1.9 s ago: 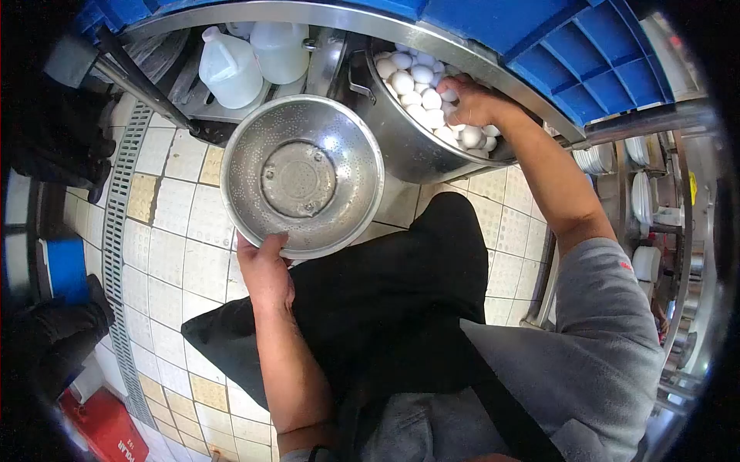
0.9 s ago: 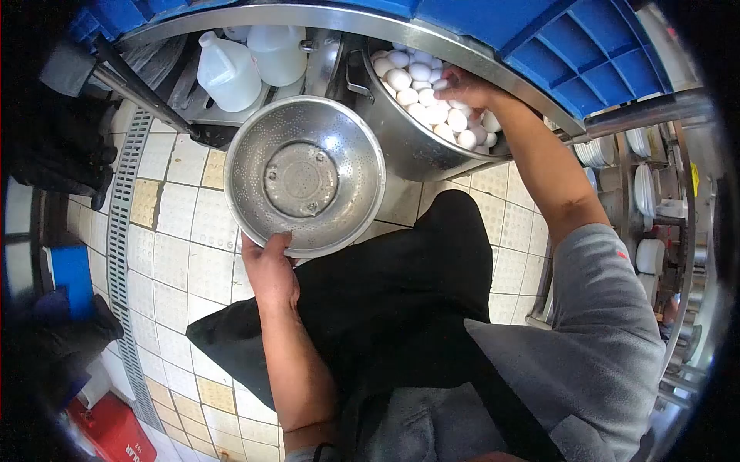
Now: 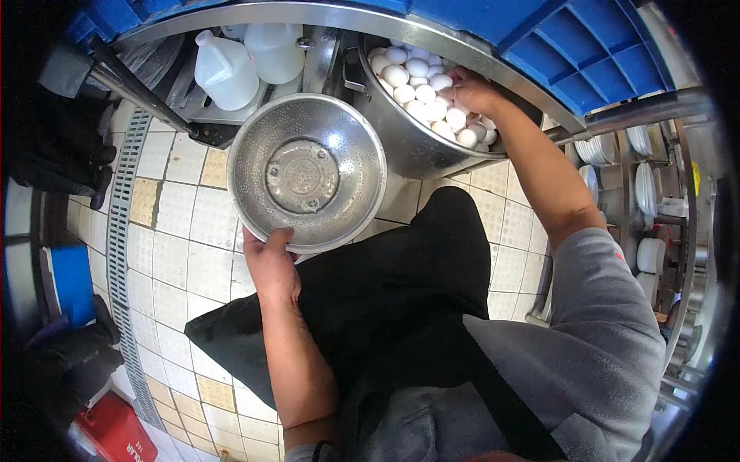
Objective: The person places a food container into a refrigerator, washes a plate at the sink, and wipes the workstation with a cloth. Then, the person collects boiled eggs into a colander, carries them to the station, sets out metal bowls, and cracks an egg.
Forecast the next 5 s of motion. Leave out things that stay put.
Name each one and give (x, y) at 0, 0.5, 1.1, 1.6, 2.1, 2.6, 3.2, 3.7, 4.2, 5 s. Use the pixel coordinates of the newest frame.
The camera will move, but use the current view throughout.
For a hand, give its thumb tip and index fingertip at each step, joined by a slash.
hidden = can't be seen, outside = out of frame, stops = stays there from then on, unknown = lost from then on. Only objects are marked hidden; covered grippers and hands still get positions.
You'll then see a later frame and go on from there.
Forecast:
steel colander: (306, 173) (320, 174) (324, 178) (331, 180) (336, 178) (316, 174) (322, 176) (325, 175) (326, 173) (340, 177)
handful of white eggs: hidden (458, 100) (459, 100) (451, 106) (338, 185) (322, 187) (328, 191) (333, 189) (333, 189) hidden
handful of white eggs: hidden hidden hidden hidden hidden hidden hidden (457, 126) (466, 133) (350, 163)
left hand: (286, 230)/(269, 205) (296, 229)/(279, 200) (300, 231)/(286, 204) (306, 232)/(293, 200) (308, 232)/(299, 205) (290, 232)/(279, 209) (294, 231)/(282, 207) (298, 230)/(281, 203) (297, 230)/(281, 203) (311, 228)/(298, 203)
right hand: (438, 92)/(444, 78) (445, 92)/(445, 77) (452, 101)/(450, 91) (463, 112)/(447, 92) (343, 209)/(330, 186) (454, 130)/(455, 118) (446, 144)/(447, 124) (449, 151)/(447, 128) (459, 153)/(451, 128) (345, 184)/(343, 148)

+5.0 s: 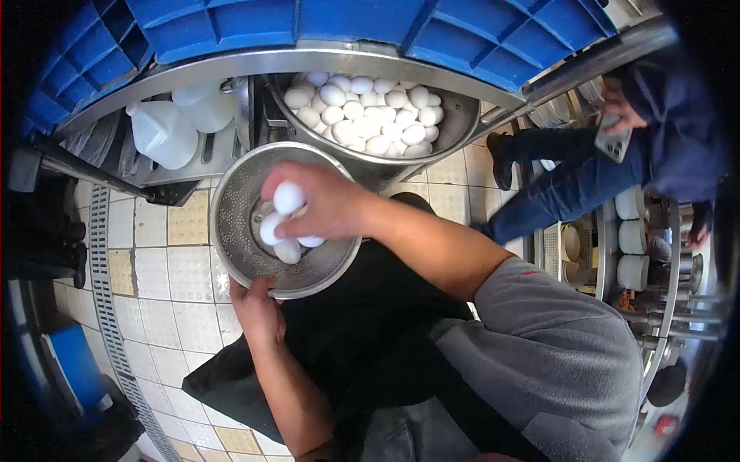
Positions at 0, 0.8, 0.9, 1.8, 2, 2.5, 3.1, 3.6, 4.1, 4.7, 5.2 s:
steel colander: (284, 221) (261, 223) (262, 223) (262, 223) (261, 224) (263, 226) (282, 222) (267, 225) (269, 223) (271, 224) (277, 224)
handful of white eggs: hidden hidden hidden (338, 117) (343, 121) (347, 107) (282, 225) (279, 232) (281, 231) (282, 233) hidden
handful of white eggs: hidden hidden hidden hidden hidden hidden hidden hidden hidden (399, 98) (292, 228)
left hand: (268, 277)/(252, 255) (251, 283)/(236, 263) (252, 281)/(237, 261) (256, 280)/(240, 260) (256, 282)/(241, 261) (257, 282)/(243, 259) (269, 274)/(259, 256) (259, 284)/(244, 263) (261, 283)/(246, 260) (263, 282)/(248, 262) (270, 279)/(255, 257)
right hand: (284, 233)/(274, 198) (329, 124)/(338, 107) (325, 132)/(329, 103) (339, 122)/(335, 104) (337, 123)/(334, 107) (333, 104)/(334, 92) (280, 237)/(266, 211) (386, 113)/(384, 98) (389, 115)/(393, 92) (396, 94)/(395, 79) (301, 242)/(276, 214)

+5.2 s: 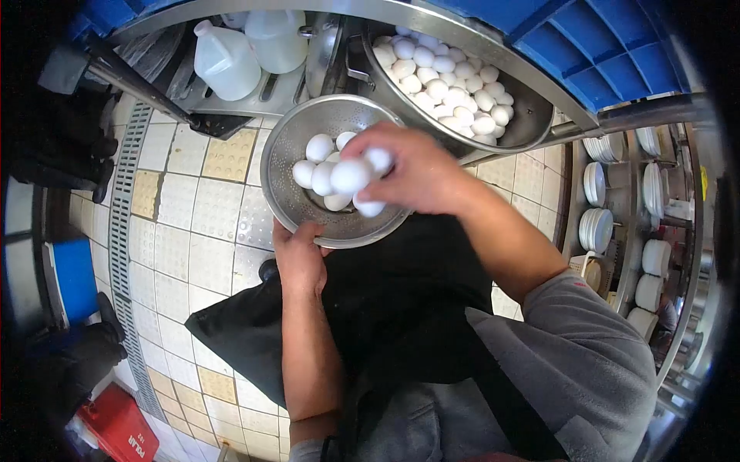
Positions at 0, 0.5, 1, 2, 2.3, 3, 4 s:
handful of white eggs: hidden hidden hidden (466, 120) (469, 100) (341, 168) hidden
right hand: (368, 194)/(351, 158) (462, 94)/(466, 85) (459, 136)/(445, 110) (454, 128)/(460, 118) (464, 99)/(463, 97) (341, 188)/(344, 156) (407, 74)/(431, 46)

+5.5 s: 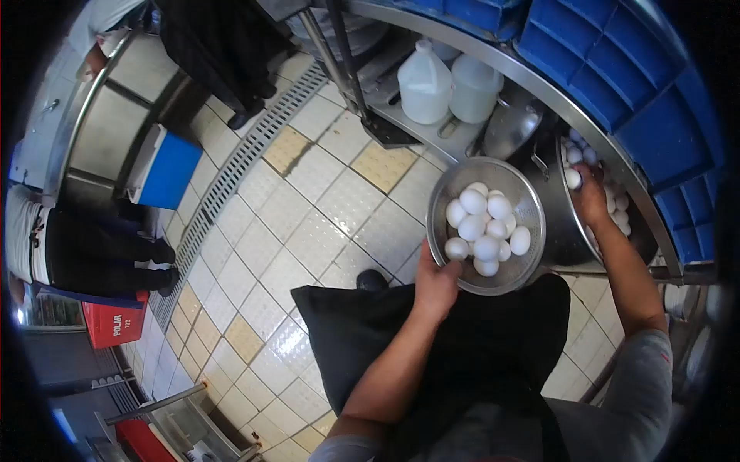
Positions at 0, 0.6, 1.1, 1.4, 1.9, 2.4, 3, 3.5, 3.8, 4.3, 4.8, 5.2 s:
steel colander: (486, 225) (490, 225) (491, 229) (501, 236) (501, 238) (491, 227) (489, 225) (489, 225) (493, 227) (501, 235) (491, 227) (492, 224)
handful of white eggs: (575, 178) (573, 171) (593, 186) (583, 228) (531, 248) hidden hidden hidden hidden hidden hidden hidden
handful of white eggs: hidden hidden hidden hidden hidden hidden hidden (577, 184) (603, 210) (492, 229) (527, 194) hidden
left hand: (457, 266)/(446, 232) (460, 265)/(451, 234) (461, 266)/(454, 235) (467, 275)/(459, 239) (464, 278)/(461, 247) (457, 271)/(447, 241) (458, 269)/(449, 242) (458, 268)/(448, 237) (463, 267)/(454, 236) (471, 269)/(467, 239) (460, 268)/(450, 233) (458, 265)/(449, 237)
right hand: (568, 188)/(576, 168) (563, 180)/(572, 160) (588, 179)/(584, 161) (579, 222)/(586, 195) (534, 253)/(536, 211) (571, 177)/(575, 158) (551, 161)/(552, 142) (577, 179)/(574, 166) (616, 205)/(605, 185) (479, 246)/(486, 211) (517, 208)/(530, 187) (552, 193)/(547, 172)

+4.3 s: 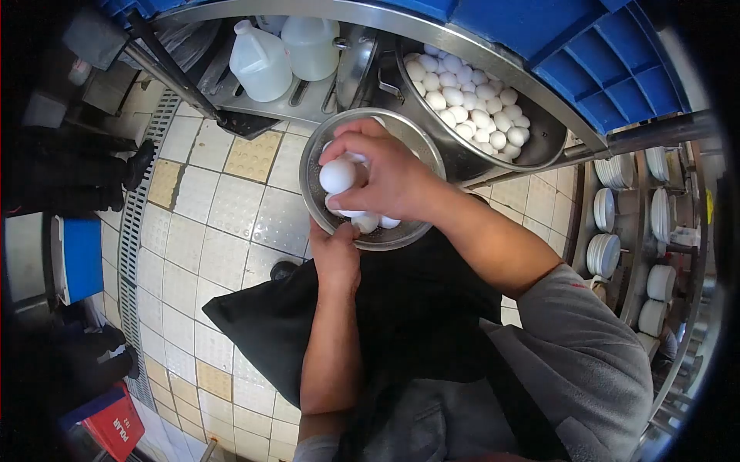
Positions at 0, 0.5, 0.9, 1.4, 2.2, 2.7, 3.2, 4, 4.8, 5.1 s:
steel colander: (371, 179) (356, 175) (357, 172) (351, 175) (348, 178) (359, 177) (354, 173) (350, 176) (353, 175) (358, 173)
handful of white eggs: (343, 179) (377, 126) hidden hidden hidden hidden hidden hidden hidden hidden
handful of white eggs: hidden hidden hidden hidden (447, 81) (350, 195) (351, 187) (352, 189) (359, 187) hidden
handful of white eggs: hidden hidden hidden hidden hidden hidden hidden hidden (415, 130) (328, 162)
left hand: (352, 226)/(338, 198) (338, 230)/(317, 200) (336, 229)/(318, 203) (335, 235)/(315, 211) (334, 231)/(315, 209) (340, 226)/(322, 202) (337, 228)/(324, 209) (337, 231)/(318, 209) (336, 227)/(317, 199) (343, 224)/(324, 193)
right hand: (337, 203)/(329, 163) (370, 145)/(379, 117) (401, 113)/(390, 94) (426, 87)/(416, 54) (437, 93)/(434, 64) (359, 227)/(337, 193) (504, 128)/(498, 118) (512, 125)/(504, 113) (424, 160)/(397, 119) (357, 175)/(328, 153)

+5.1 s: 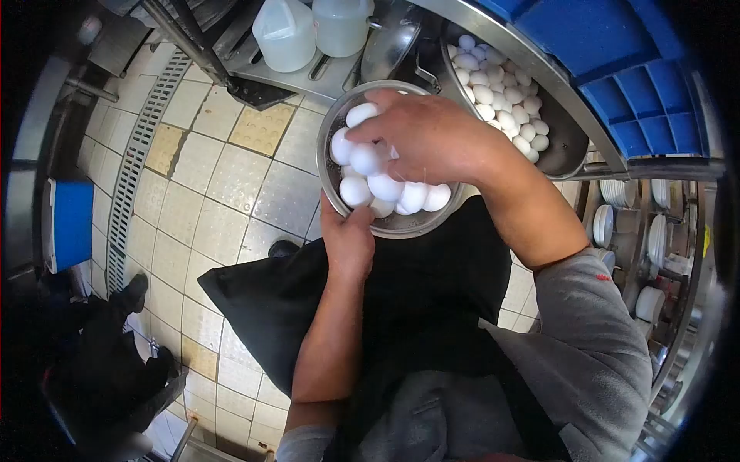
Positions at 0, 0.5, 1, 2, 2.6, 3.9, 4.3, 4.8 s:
steel colander: (391, 159) (367, 146) (365, 150) (363, 230) (599, 420) hidden hidden (652, 29)
handful of white eggs: (368, 144) (411, 144) hidden hidden hidden hidden hidden hidden
handful of white eggs: hidden hidden hidden (547, 171) hidden hidden (712, 162) (671, 105)
left hand: (369, 211)/(350, 176) (346, 203)/(328, 172) (345, 211)/(327, 182) (324, 319)/(302, 265) outside unknown
right hand: (398, 163)/(369, 135) (426, 164)/(435, 149) (481, 89)/(477, 72) (557, 156)/(539, 139) unknown

